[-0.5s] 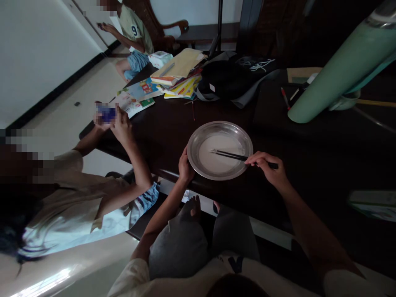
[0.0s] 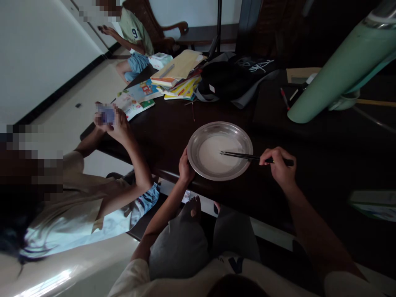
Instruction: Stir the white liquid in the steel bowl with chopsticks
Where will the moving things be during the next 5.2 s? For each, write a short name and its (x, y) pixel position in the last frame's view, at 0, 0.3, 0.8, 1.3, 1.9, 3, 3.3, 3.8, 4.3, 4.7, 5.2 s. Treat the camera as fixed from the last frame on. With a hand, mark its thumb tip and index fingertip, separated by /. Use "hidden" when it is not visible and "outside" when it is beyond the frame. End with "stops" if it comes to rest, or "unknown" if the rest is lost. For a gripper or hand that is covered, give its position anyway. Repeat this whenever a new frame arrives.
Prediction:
pair of black chopsticks: (256, 158) (245, 157) (255, 159) (245, 159) (252, 160) (248, 160) (253, 160) (245, 156) (255, 157) (252, 160) (243, 158)
right hand: (268, 152)/(259, 164) (258, 157)/(251, 164) (270, 151)/(260, 163) (259, 156)/(251, 163) (266, 151)/(257, 162) (262, 152)/(253, 162) (268, 150)/(259, 162) (256, 156)/(249, 163) (269, 149)/(260, 161) (268, 150)/(259, 161) (254, 157)/(248, 165)

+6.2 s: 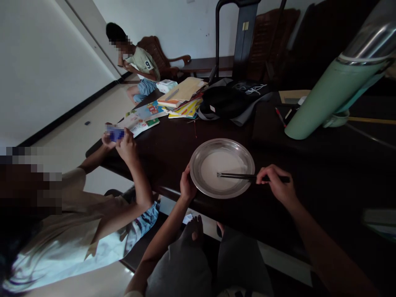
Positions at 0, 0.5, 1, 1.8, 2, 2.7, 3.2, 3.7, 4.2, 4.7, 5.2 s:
right hand: (266, 168)/(259, 179) (260, 173)/(253, 181) (273, 166)/(264, 177) (269, 167)/(262, 179) (264, 169)/(257, 178) (259, 173)/(251, 180) (271, 166)/(261, 177) (260, 173)/(252, 181) (264, 170)/(255, 178) (267, 167)/(258, 180) (259, 173)/(252, 181)

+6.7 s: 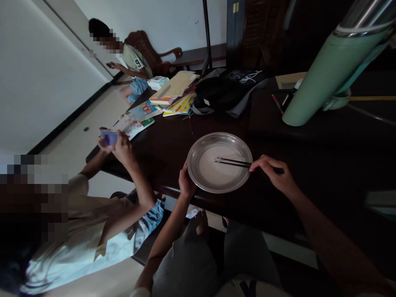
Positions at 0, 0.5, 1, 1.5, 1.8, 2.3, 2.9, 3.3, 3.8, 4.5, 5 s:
pair of black chopsticks: (249, 165) (258, 169) (245, 169) (256, 165) (250, 165) (260, 169) (252, 164) (255, 165) (253, 170) (254, 169) (249, 165)
right hand: (260, 162)/(253, 171) (270, 157)/(262, 171) (257, 166)/(250, 175) (267, 158)/(260, 171) (260, 162)/(253, 171) (271, 157)/(264, 172) (261, 162)/(254, 171) (265, 160)/(257, 171) (266, 159)/(257, 171) (265, 158)/(257, 169) (260, 160)/(251, 167)

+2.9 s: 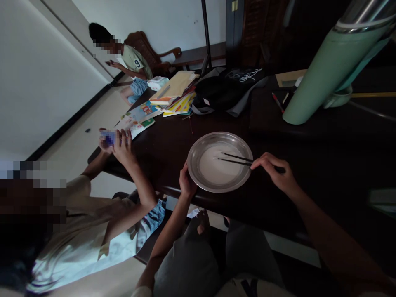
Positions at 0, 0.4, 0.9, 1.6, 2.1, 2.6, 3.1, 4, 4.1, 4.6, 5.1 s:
pair of black chopsticks: (252, 163) (254, 164) (253, 169) (254, 168) (249, 164) (257, 166) (246, 169) (260, 163) (259, 169) (246, 167) (258, 162)
right hand: (261, 161)/(254, 170) (265, 158)/(257, 170) (266, 158)/(257, 169) (265, 156)/(257, 168) (260, 159)/(251, 166) (268, 153)/(258, 166) (258, 162)/(253, 172) (272, 154)/(263, 168) (273, 155)/(264, 170) (258, 164)/(254, 174) (268, 157)/(261, 169)

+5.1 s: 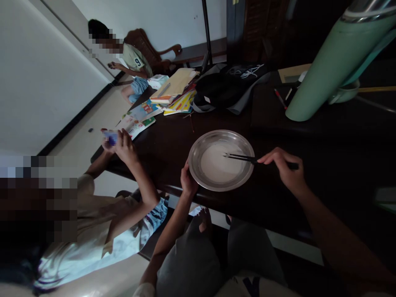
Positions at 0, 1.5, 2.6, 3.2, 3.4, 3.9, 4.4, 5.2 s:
pair of black chopsticks: (260, 160) (262, 165) (260, 169) (261, 161) (250, 165) (263, 163) (261, 167) (248, 168)
right hand: (270, 155)/(263, 167) (274, 153)/(266, 169) (271, 155)/(264, 169) (270, 155)/(264, 168) (262, 161)/(258, 171) (274, 154)/(265, 167) (273, 155)/(266, 169) (260, 162)/(255, 173)

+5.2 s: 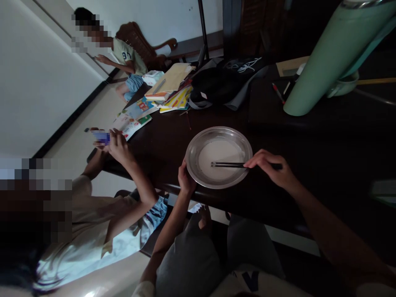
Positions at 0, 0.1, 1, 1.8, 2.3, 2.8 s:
pair of black chopsticks: (246, 165) (248, 159) (261, 163) (251, 166) (253, 158) (261, 162)
right hand: (258, 159)/(253, 169) (258, 158)/(253, 167) (272, 149)/(264, 166) (264, 154)/(258, 167) (265, 154)/(259, 166) (272, 149)/(266, 166)

